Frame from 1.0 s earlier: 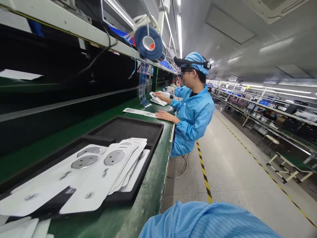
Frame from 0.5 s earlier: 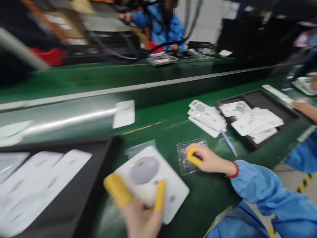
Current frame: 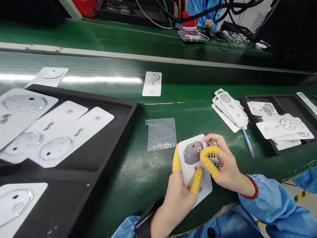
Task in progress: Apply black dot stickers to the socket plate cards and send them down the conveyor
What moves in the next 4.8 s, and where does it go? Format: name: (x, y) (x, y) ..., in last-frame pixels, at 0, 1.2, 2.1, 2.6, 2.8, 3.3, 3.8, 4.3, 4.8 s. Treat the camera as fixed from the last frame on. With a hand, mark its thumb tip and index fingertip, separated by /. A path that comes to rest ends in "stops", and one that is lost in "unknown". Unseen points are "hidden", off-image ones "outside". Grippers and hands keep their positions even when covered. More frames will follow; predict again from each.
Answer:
clear sheet of black dot stickers: (214, 161) (214, 161) (214, 167) (208, 165) (207, 164) (211, 150) (224, 146) stops
white socket plate card: (195, 169) (198, 172) (184, 162) (202, 170) (202, 170) (202, 170) (202, 166) (202, 168) (206, 170)
right hand: (205, 158)/(205, 158) (203, 163)/(208, 149) (213, 154)/(212, 152) (204, 162)/(200, 161) (201, 164)/(197, 165) (208, 156)/(201, 159) (201, 159)/(200, 159) (201, 163)/(206, 156) (207, 167)/(204, 142)

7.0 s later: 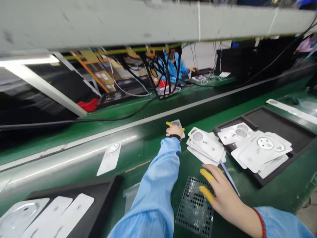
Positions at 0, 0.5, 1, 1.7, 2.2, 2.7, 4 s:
clear sheet of black dot stickers: (196, 206) (196, 198) (201, 194) outside (183, 236) (184, 233) (178, 208)
white socket plate card: hidden hidden (175, 125) outside outside outside outside
right hand: (205, 183)/(201, 170) (204, 185)/(200, 182) (203, 184)/(200, 179) (190, 216)/(186, 206) (185, 235)/outside (187, 232)/outside (170, 236)/(171, 231)

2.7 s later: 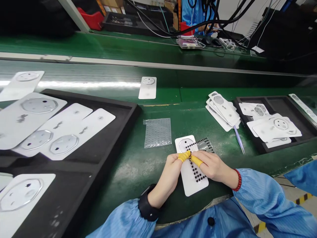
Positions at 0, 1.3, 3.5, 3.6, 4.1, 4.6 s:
clear sheet of black dot stickers: (201, 159) (203, 140) (205, 148) (203, 149) (194, 151) (194, 152)
white socket plate card: (191, 165) (191, 162) hidden (185, 167) (193, 172) (193, 172)
left hand: (190, 161)/(191, 161) (193, 173)/(188, 153) unknown
right hand: (198, 161)/(196, 167) (194, 155)/(195, 152) (209, 149)/(206, 144) (207, 152)/(203, 145) (197, 157)/(192, 160) (199, 159)/(194, 162)

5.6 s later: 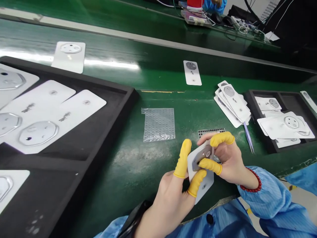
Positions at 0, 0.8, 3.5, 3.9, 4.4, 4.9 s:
clear sheet of black dot stickers: (212, 138) (212, 138) (221, 143) (202, 157) (199, 158) (211, 156)
white socket plate card: (192, 73) (192, 73) (179, 91) (196, 151) (196, 151) (168, 136)
left hand: (200, 169)/(202, 163) (202, 172)/(190, 139) (187, 99)/(183, 83) (203, 148)/(201, 150) (196, 157)/(197, 159) (179, 138)/(165, 122)
right hand: (201, 164)/(212, 149) (200, 164)/(212, 144) (222, 138)/(220, 125) (207, 147)/(206, 140) (207, 151)/(202, 158) (215, 151)/(210, 152)

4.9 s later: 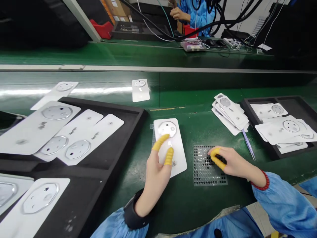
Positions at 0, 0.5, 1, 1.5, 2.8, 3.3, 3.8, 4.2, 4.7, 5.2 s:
clear sheet of black dot stickers: (210, 165) (210, 165) (210, 165) (210, 165) (197, 171) (197, 171) (208, 152) stops
white socket plate card: (170, 147) (198, 166) (202, 165) (170, 152) (196, 175) (196, 175) (188, 160) (195, 165) (199, 166) (196, 171)
left hand: (179, 148)/(168, 135) (198, 178)/(185, 152) (197, 179)/(196, 156) (175, 153)/(169, 138) (190, 166)/(192, 164) (189, 163)/(188, 163) (187, 162)/(172, 143) (194, 174)/(194, 159) (195, 180)/(198, 166) (200, 177)/(198, 164)
right hand: (215, 159)/(210, 160) (205, 156)/(204, 157) (208, 159)/(214, 138) (213, 152)/(213, 141) (203, 164)/(205, 172) (204, 166)/(195, 166) (216, 150)/(215, 150) (201, 155)/(198, 154) (202, 158)/(201, 139) (204, 157)/(200, 152)

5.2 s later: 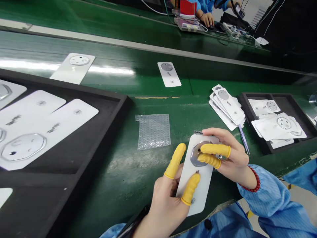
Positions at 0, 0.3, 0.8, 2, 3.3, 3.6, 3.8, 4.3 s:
clear sheet of black dot stickers: (208, 147) (208, 147) (208, 147) (208, 147) (208, 147) (221, 140) (238, 143) (204, 165)
white socket plate card: (196, 173) (196, 176) (196, 178) (204, 180) hidden hidden hidden hidden
white socket plate card: (169, 74) (169, 74) (169, 74) (169, 74) (191, 66) (185, 87) (179, 110) (192, 153)
left hand: (198, 178)/(196, 163) (199, 180)/(198, 169) (196, 180)/(199, 173) (195, 164)/(187, 165) (198, 73)/(192, 69) unknown
right hand: (205, 157)/(201, 152) (205, 160)/(200, 158) (204, 167)/(199, 160) (199, 153)/(193, 137) (228, 136)/(226, 124) (213, 143)/(210, 140) (215, 143)/(211, 129) (203, 156)/(195, 158)

